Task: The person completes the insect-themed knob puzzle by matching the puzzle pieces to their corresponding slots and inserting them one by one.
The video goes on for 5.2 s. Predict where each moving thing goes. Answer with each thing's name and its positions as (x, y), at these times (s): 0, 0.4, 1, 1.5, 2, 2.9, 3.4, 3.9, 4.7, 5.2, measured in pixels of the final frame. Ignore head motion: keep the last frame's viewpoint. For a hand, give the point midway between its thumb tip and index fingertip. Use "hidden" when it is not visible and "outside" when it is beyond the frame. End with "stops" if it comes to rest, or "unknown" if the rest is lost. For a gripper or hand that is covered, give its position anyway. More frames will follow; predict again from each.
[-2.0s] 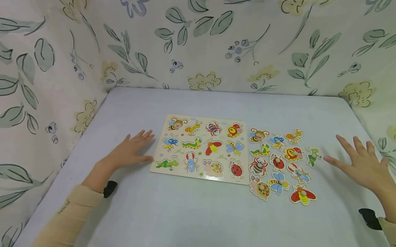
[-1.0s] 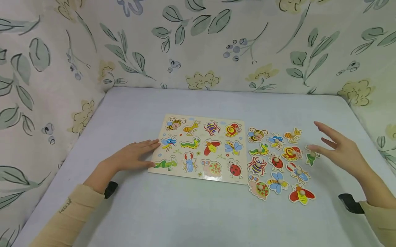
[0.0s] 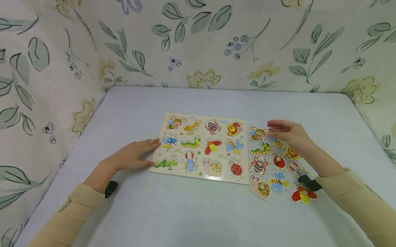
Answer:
bee puzzle piece: (258, 134) (258, 134) (257, 135) (257, 134) (256, 132) (234, 126) (222, 124) (212, 124) (191, 126) (180, 123)
right hand: (268, 127) (259, 132) (256, 134) (257, 134) (257, 133) (235, 125) (223, 122) (213, 123) (192, 125) (180, 122)

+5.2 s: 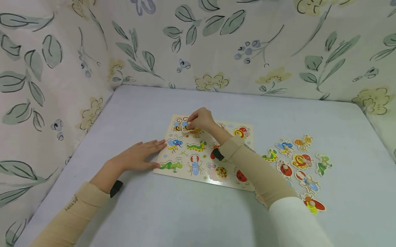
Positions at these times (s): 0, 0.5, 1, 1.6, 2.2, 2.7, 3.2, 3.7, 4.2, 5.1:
bee puzzle piece: (187, 126) (181, 126) stops
right hand: (187, 124) (180, 125) (179, 124) (177, 125) (177, 125) (178, 124) (189, 124) (208, 123) (221, 122) (256, 124)

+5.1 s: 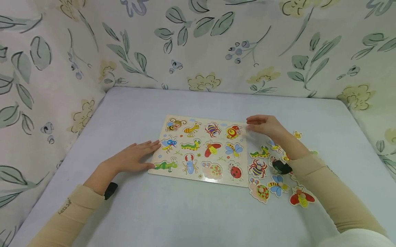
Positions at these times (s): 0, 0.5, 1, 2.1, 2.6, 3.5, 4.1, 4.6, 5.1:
orange ant puzzle piece: (296, 137) (296, 137) (296, 137) (296, 137) (292, 140) (290, 138) (282, 136) (274, 134) (263, 132)
right hand: (247, 122) (267, 119) (287, 125) (292, 136) (292, 137) (292, 135) (283, 133) (274, 131) (262, 130)

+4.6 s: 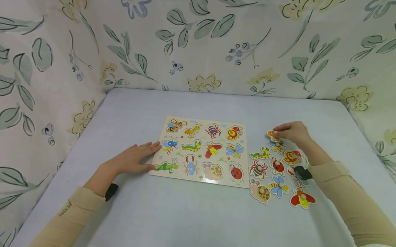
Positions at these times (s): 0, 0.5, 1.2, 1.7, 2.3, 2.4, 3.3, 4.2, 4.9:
orange ant puzzle piece: (275, 134) (263, 133) (249, 131) (237, 130) (218, 128) (215, 129) (195, 131) (190, 132) (191, 132)
right hand: (275, 132) (262, 131) (249, 129) (236, 128) (217, 126) (214, 128) (193, 130) (187, 131) (188, 131)

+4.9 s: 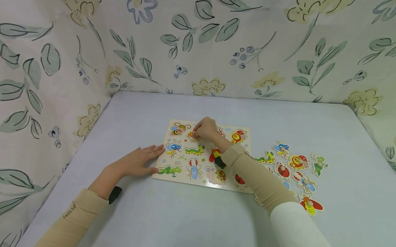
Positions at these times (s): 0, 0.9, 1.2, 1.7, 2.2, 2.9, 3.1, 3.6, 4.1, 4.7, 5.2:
striped spider puzzle piece: (263, 175) (263, 175) (263, 175) (263, 175) (263, 175) (263, 175) (263, 175) (263, 175) (264, 174) (264, 174) (265, 167)
right hand: (192, 134) (194, 133) (197, 132) (210, 135) (231, 136) (248, 151) (253, 156) (261, 168) (262, 174) (262, 176) (263, 167)

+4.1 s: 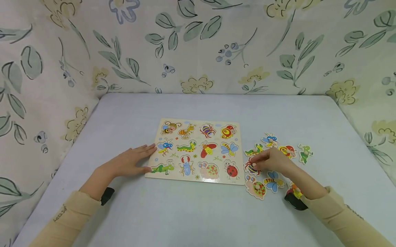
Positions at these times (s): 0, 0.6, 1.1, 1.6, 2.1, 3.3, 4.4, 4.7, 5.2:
striped spider puzzle piece: (253, 166) (253, 166) (253, 159) (241, 153) (230, 142) (206, 131) stops
right hand: (251, 166) (251, 168) (252, 160) (241, 153) (231, 142) (206, 130) stops

